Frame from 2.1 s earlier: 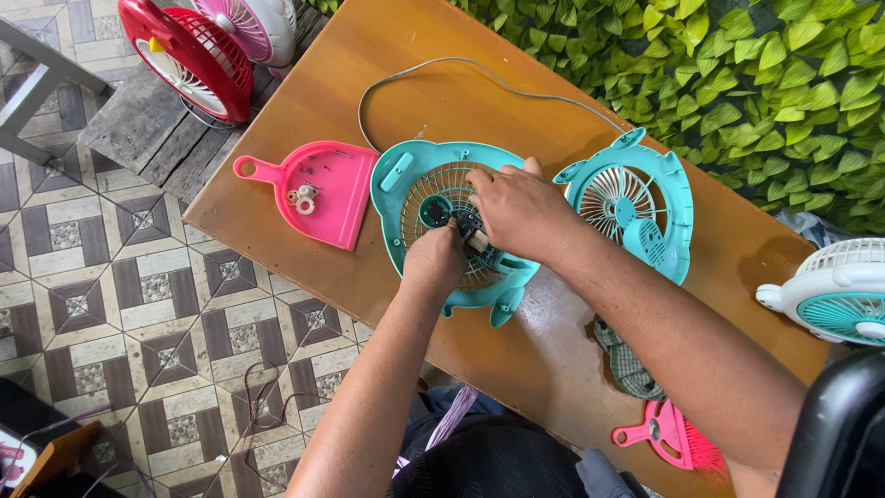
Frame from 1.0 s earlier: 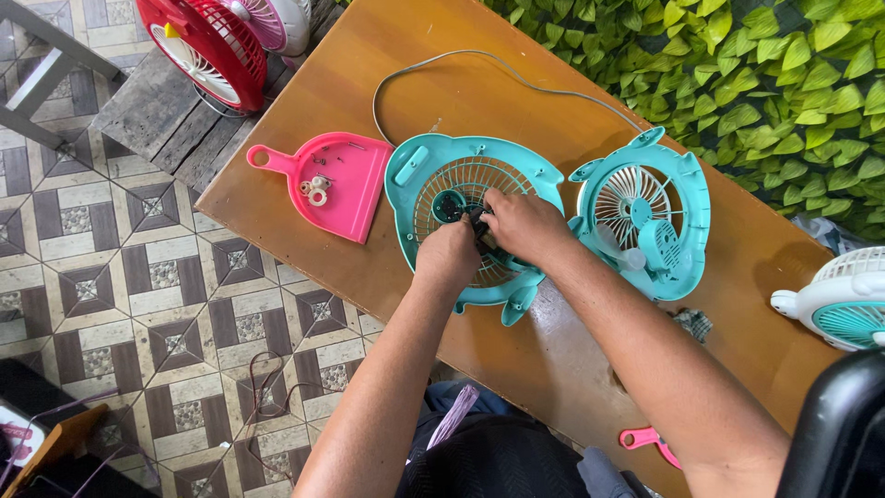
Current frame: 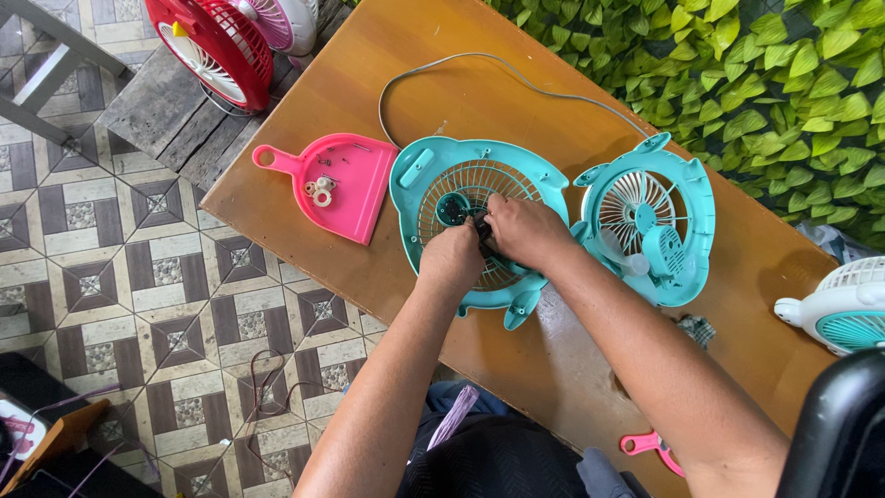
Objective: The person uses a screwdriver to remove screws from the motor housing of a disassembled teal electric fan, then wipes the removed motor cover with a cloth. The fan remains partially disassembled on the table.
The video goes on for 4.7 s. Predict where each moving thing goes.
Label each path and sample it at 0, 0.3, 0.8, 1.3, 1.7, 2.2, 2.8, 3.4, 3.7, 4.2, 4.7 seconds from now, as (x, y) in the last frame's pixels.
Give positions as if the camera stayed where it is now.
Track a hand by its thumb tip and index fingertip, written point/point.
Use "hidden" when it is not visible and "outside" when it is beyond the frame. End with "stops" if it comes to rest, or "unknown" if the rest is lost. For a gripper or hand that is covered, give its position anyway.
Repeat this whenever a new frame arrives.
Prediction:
teal fan housing with black motor: (478, 225) (478, 224) (479, 225) (479, 225) (480, 225) (484, 226) (483, 226) (497, 232) (497, 232) (497, 232) (480, 234)
yellow and black screwdriver: hidden (497, 213) (496, 214) (513, 212) (529, 210) (627, 326) (593, 364) (613, 360) (605, 382) (621, 354) (522, 271)
long silver screw: hidden hidden hidden hidden hidden (590, 311) (561, 351) (578, 346) (578, 340) (580, 327) (494, 253)
left hand: (468, 247)/(468, 222) (470, 246)/(470, 227) (468, 249)/(468, 220) (468, 248)/(469, 224) (471, 248)/(471, 228) (474, 247)/(473, 239) (477, 250)/(470, 236) (490, 294)/(496, 323) (561, 337)/(562, 374) (429, 309)/(440, 306) (438, 282)/(430, 306)
right hand: (487, 221)/(500, 214) (485, 221)/(505, 209) (484, 219)/(501, 210) (488, 222)/(499, 210) (517, 212)/(524, 204) (604, 314)/(602, 314) (570, 352)/(568, 353) (587, 348)/(583, 352) (571, 374)/(567, 368) (590, 337)/(589, 333) (501, 263)/(508, 253)

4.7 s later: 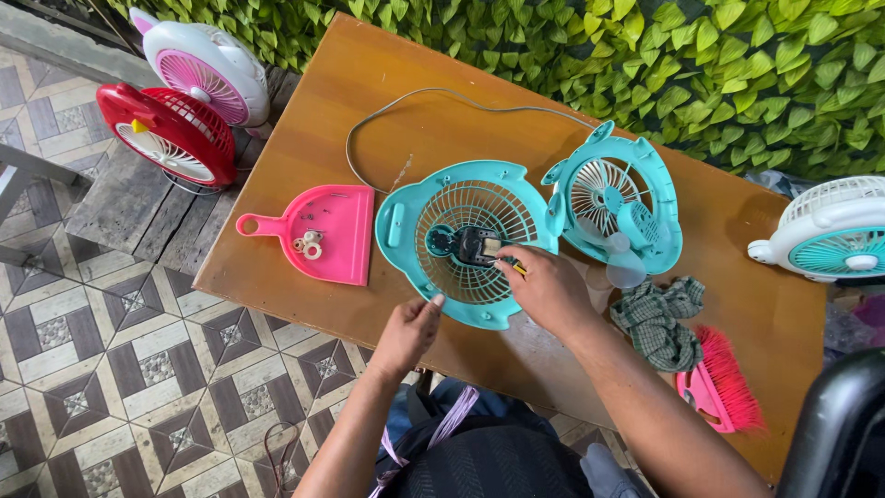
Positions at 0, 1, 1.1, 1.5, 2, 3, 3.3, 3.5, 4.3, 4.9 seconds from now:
yellow and black screwdriver: (517, 267) (494, 257) (494, 256) (483, 257) (499, 253) (543, 237) (529, 240) (524, 239) (520, 239) (501, 232)
left hand: (440, 298)/(438, 322) (399, 279)/(417, 300) stops
right hand: (497, 265)/(500, 254) (478, 254)/(485, 248) (478, 255)/(487, 250) (476, 258)/(482, 248) (478, 258)/(495, 256) (527, 230)/(538, 237) (512, 234)/(526, 238) (507, 233)/(524, 235) (500, 235)/(518, 235) (496, 240)/(511, 235)

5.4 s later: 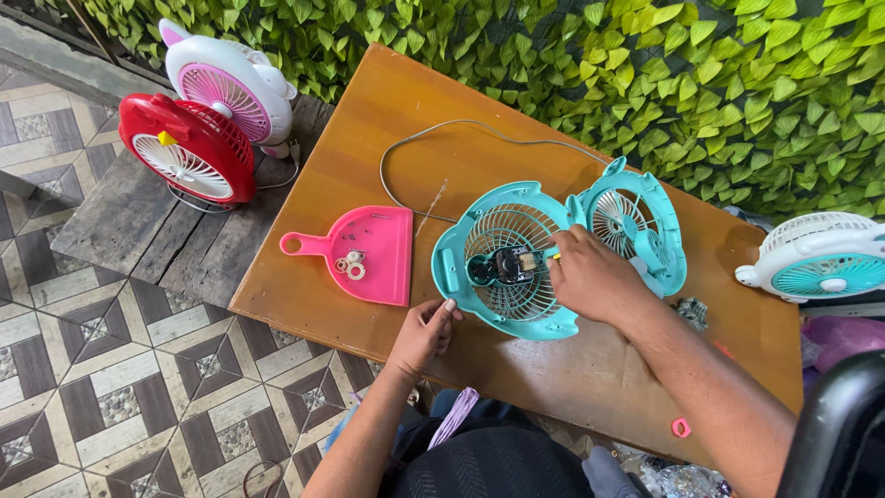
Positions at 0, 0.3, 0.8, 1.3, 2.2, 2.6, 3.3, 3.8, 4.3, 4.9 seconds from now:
right hand: (543, 257)/(548, 240) (553, 261)/(565, 250) (549, 270)/(550, 259) (539, 263)/(546, 249) (560, 265)/(559, 249) (556, 264)/(557, 259) (554, 247)/(570, 257) (561, 264)/(569, 261) stops

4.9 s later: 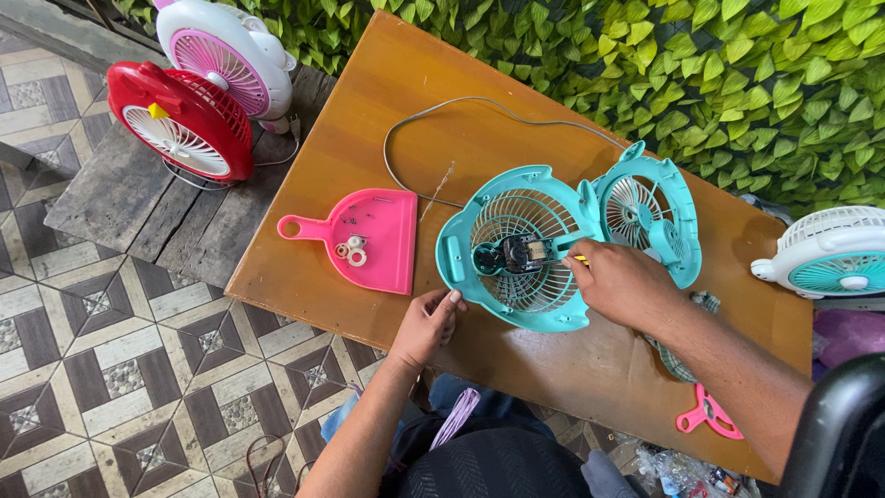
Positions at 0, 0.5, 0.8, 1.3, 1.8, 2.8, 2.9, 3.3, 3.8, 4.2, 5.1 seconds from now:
yellow and black screwdriver: (578, 259) (577, 257) (563, 255) (557, 262) (552, 269) (655, 308) (658, 320) (625, 338) (615, 334) (612, 332) (649, 266)
left hand: (457, 293)/(462, 311) (456, 292)/(463, 311) (454, 292)/(462, 309) (456, 296)/(464, 299) (459, 261)/(451, 291) (439, 259)/(442, 253) (472, 248)/(475, 242) (529, 229)/(535, 228) (523, 235)/(521, 233) (523, 241)/(521, 240) (420, 298)/(432, 312)
right hand: (568, 264)/(576, 262) (569, 263)/(577, 261) (562, 265)/(574, 255) (561, 259)/(585, 272) (557, 282)/(579, 279) (668, 302)/(644, 311) (670, 313)/(646, 318) (634, 341)/(615, 348) (626, 337)/(607, 342) (621, 337)/(603, 341) (638, 269)/(639, 263)

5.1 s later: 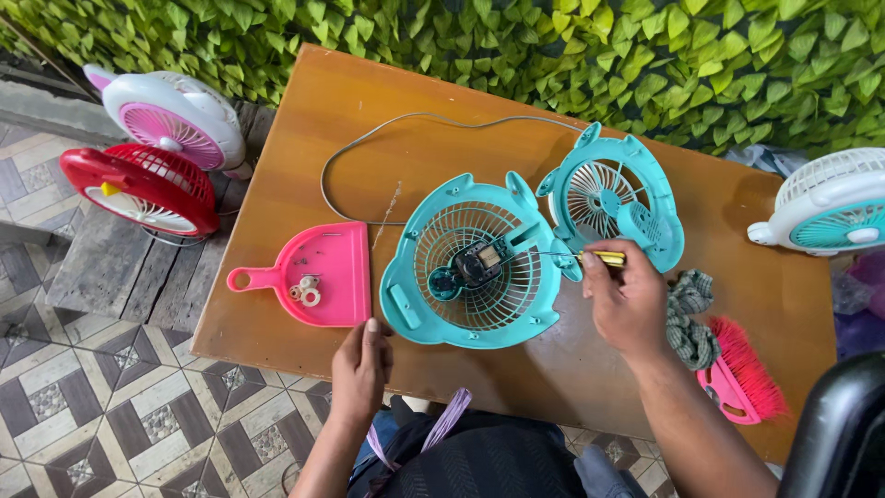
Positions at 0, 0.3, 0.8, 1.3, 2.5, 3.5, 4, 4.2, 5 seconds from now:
teal fan housing with black motor: (473, 263) (471, 261) (474, 257) (474, 255) (478, 252) (483, 247) (483, 248) (483, 248) (477, 252)
yellow and black screwdriver: (597, 256) (519, 236) (509, 228) (493, 230) hidden hidden (489, 220) (485, 214) (477, 219)
left hand: (373, 322)/(390, 332) (391, 321)/(404, 335) (397, 321)/(409, 333) (398, 322)/(408, 330) (406, 319)/(410, 320) (408, 319)/(411, 317) (414, 323)/(412, 322) (412, 319)/(412, 318) (423, 299)/(412, 292)
right hand: (586, 260)/(589, 254) (505, 238)/(514, 232) (495, 234)/(506, 225) (479, 236)/(495, 227) (470, 229)/(464, 203) (486, 214)/(495, 206) (484, 225)/(495, 206) (478, 227)/(495, 215) (475, 226)/(480, 214)

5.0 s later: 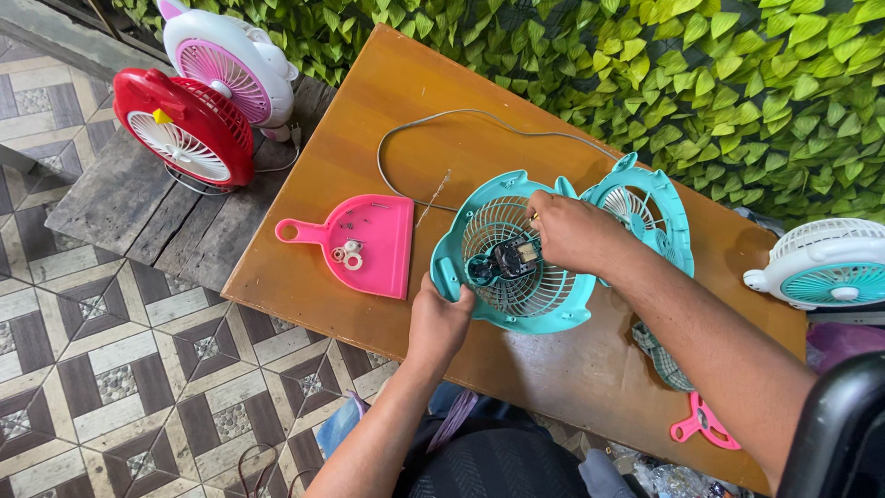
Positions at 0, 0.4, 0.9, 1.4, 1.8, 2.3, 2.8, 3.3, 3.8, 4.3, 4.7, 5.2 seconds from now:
yellow and black screwdriver: (534, 217) (532, 218) hidden hidden hidden (541, 224) (541, 223) (542, 222) (594, 243) (571, 264) (573, 266) (557, 276)
right hand: (533, 222)/(536, 214) (530, 225)/(535, 216) (534, 225)/(518, 196) (533, 225)/(539, 219) (544, 246)/(540, 222) (539, 220)/(564, 236) (546, 237)/(546, 229) (542, 218)/(562, 230) (584, 244)/(583, 241) (568, 271)/(564, 262) (569, 271)/(568, 263) (560, 285)/(561, 273)

